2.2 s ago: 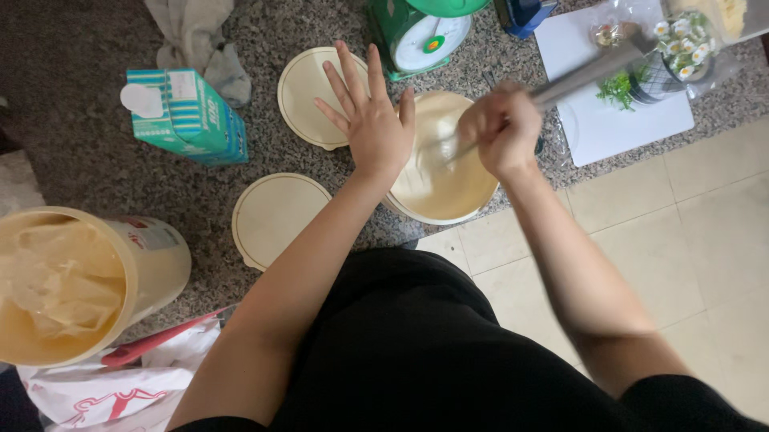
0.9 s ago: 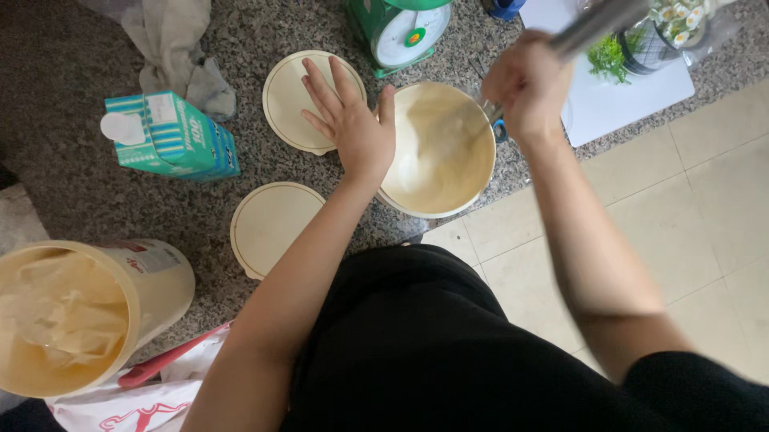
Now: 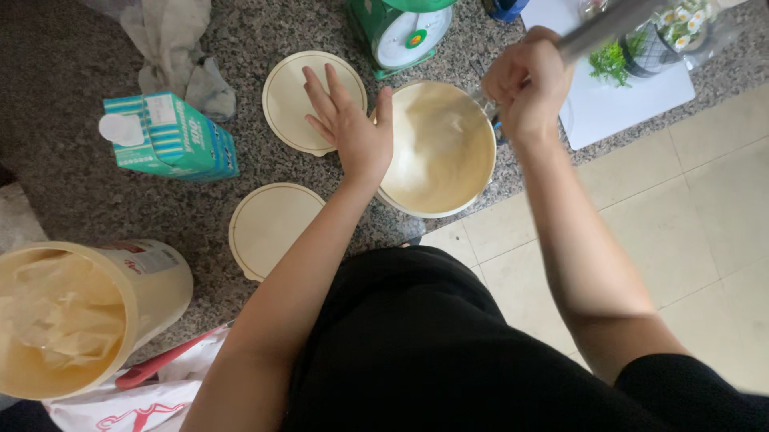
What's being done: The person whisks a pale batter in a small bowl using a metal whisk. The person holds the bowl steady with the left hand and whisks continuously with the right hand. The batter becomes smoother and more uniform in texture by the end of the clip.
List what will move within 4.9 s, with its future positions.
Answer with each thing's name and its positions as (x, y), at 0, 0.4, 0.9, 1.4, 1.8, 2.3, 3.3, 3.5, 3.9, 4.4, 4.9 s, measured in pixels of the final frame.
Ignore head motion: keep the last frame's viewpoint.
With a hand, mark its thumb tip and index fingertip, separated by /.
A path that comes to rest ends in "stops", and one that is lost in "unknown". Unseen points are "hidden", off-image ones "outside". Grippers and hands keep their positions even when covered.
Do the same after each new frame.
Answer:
metal whisk: (526, 70) (505, 93) (533, 77) (509, 72) (539, 59) (512, 100) (468, 114) (491, 122) (532, 106) (472, 91) (509, 70)
left hand: (390, 91)/(327, 65) (392, 92)/(329, 66) (389, 93)/(323, 71) (389, 90)/(323, 67) (393, 91)/(326, 70) (393, 92)/(326, 70) (384, 90)/(359, 77) (383, 87)/(358, 73) (386, 85)/(370, 72) (389, 86)/(378, 67) (384, 161)/(354, 134)
right hand: (527, 54)/(517, 88) (484, 71)/(512, 98) (526, 55)/(531, 88) (495, 63)/(505, 89) (523, 41)/(520, 80) (487, 93)/(509, 118) (443, 113)/(444, 115) (465, 108)/(459, 120) (546, 52)/(536, 93) (457, 70)/(470, 93) (519, 25)/(505, 54)

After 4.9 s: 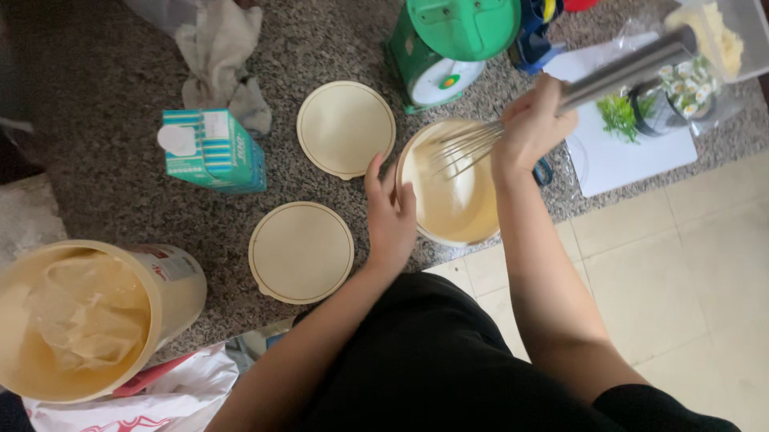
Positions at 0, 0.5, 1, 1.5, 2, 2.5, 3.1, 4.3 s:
metal whisk: (536, 113) (535, 147) (497, 138) (513, 108) (527, 141) (507, 115) (497, 93) (518, 75)
cream plastic bowl of batter: (457, 182) (451, 186) (445, 192) (428, 172) (429, 166) (425, 164) (425, 168) (427, 170)
left hand: (408, 186)/(381, 158) (419, 129)/(402, 150) (437, 131)/(439, 136) (390, 205)/(370, 180) (389, 119)/(382, 100) (405, 92)/(397, 89) (390, 88)/(372, 74) (391, 86)/(368, 71)
right hand: (549, 74)/(533, 98) (530, 127)/(525, 137) (486, 113)/(492, 139) (518, 69)/(513, 92) (525, 105)/(530, 135) (508, 91)/(505, 104) (492, 73)/(497, 95) (497, 57)/(499, 77)

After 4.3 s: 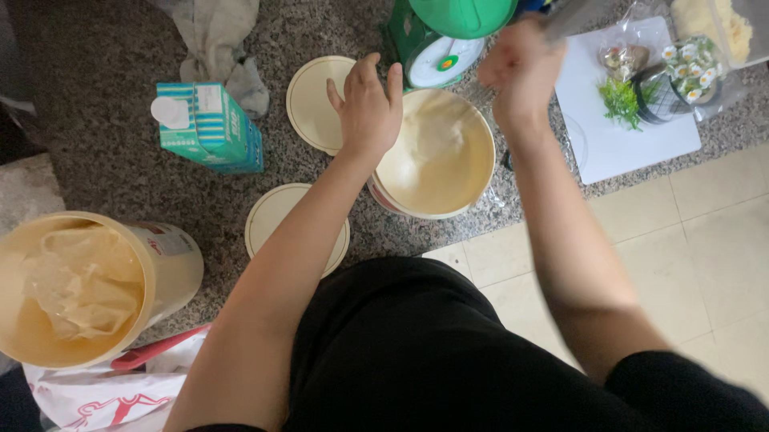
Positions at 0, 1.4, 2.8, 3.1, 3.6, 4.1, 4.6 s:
metal whisk: (526, 55) (494, 85) (538, 95) (533, 96) (565, 73) (593, 89) (663, 94)
cream plastic bowl of batter: (433, 155) (434, 152) (451, 153) stops
left hand: (398, 68)/(375, 54) (394, 66)/(372, 54) (405, 82)/(384, 75) (404, 83)/(386, 78) (402, 84)/(384, 80) (400, 79)/(385, 75) (400, 78)/(383, 78)
right hand: (505, 37)/(507, 57) (472, 71)/(477, 90) (539, 61)/(535, 81) (535, 57)/(519, 84) (548, 51)/(550, 73) (594, 56)/(585, 96) (742, 39)/(706, 103)

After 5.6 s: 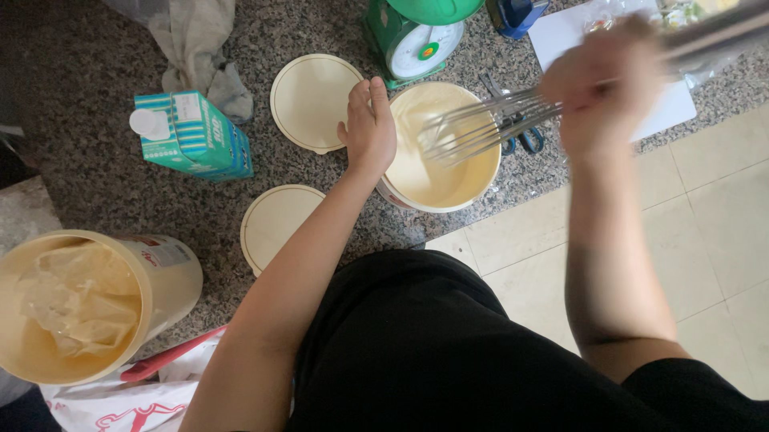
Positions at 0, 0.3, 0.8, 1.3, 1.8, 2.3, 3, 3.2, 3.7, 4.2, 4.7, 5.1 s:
metal whisk: (595, 84) (519, 94) (483, 88) (527, 76) (517, 69) (505, 91) (493, 86) (512, 75) (532, 60) (508, 80) (522, 58) (534, 72)
left hand: (377, 83)/(365, 83) (379, 83)/(363, 83) (378, 83)/(366, 83) (376, 83)/(369, 84) (375, 83)/(366, 84) (376, 85)/(366, 86) (377, 84)/(368, 86) (374, 86)/(367, 85) (375, 87)/(367, 87) (383, 87)/(349, 79) (384, 88)/(344, 78) (382, 89)/(337, 76)
right hand: (612, 38)/(596, 76) (511, 70)/(509, 88) (461, 69)/(477, 85) (541, 40)/(534, 66) (497, 52)/(502, 71) (491, 59)/(485, 78) (468, 72)/(480, 87) (512, 44)/(506, 62) (516, 35)/(517, 63) (499, 45)/(494, 65) (502, 39)/(504, 61) (528, 41)/(523, 63)

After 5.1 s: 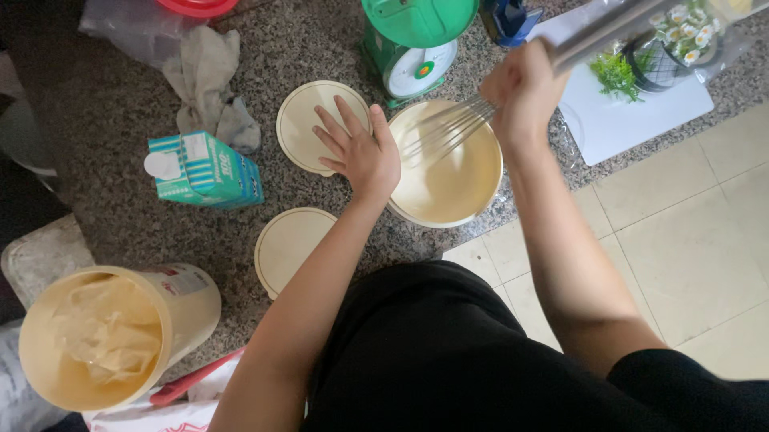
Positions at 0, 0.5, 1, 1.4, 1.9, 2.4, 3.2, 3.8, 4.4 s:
metal whisk: (526, 82) (494, 122) (611, 92) (575, 90) (567, 89) (560, 93) (627, 144) (627, 153) (644, 155)
cream plastic bowl of batter: (441, 163) (440, 159) (436, 153) (437, 147) (440, 148) (440, 147) (439, 162) stops
left hand: (378, 107)/(336, 97) (377, 104)/(334, 95) (372, 97)/(336, 88) (379, 95)/(342, 89) (377, 96)/(344, 93) (377, 96)/(347, 94) (439, 157)/(434, 139) (513, 160)/(517, 145) (461, 141)/(462, 137)
right hand: (517, 51)/(515, 73) (473, 102)/(490, 115) (662, 31)/(641, 85) (603, 39)/(610, 70) (588, 38)/(585, 83) (561, 59)/(582, 78) (692, 115)/(652, 144) (667, 124)/(636, 148) (701, 124)/(675, 151)

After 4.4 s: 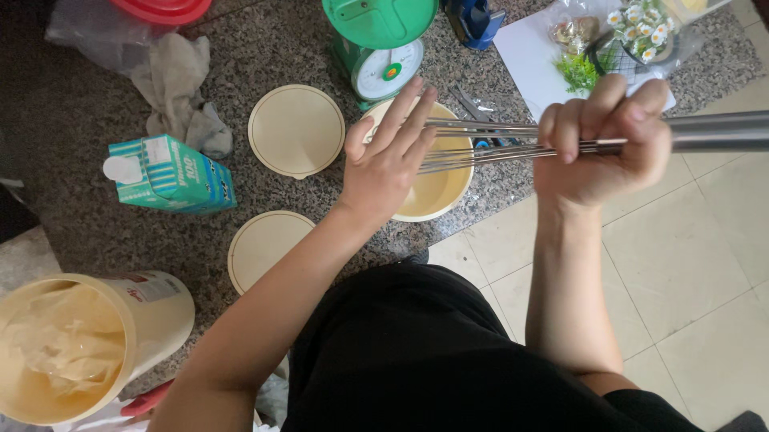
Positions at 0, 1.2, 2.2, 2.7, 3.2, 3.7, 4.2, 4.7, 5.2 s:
metal whisk: (589, 139) (589, 141) (547, 101) (610, 114) (606, 118) (562, 123) (616, 120) (570, 125) (541, 127)
left hand: (423, 136)/(425, 133) (430, 158)/(431, 148) (458, 146)/(455, 144) (398, 158)/(399, 159) (415, 147)/(415, 137) (470, 149)/(460, 152) (385, 153)/(387, 156) (434, 145)/(435, 138) (456, 152)/(457, 147)
right hand: (634, 106)/(617, 134) (637, 120)/(633, 138) (603, 58)/(559, 94) (718, 67)/(652, 113) (703, 77)/(638, 120) (629, 79)/(582, 131) (747, 84)/(664, 124) (631, 89)/(597, 127) (584, 95)/(556, 128)

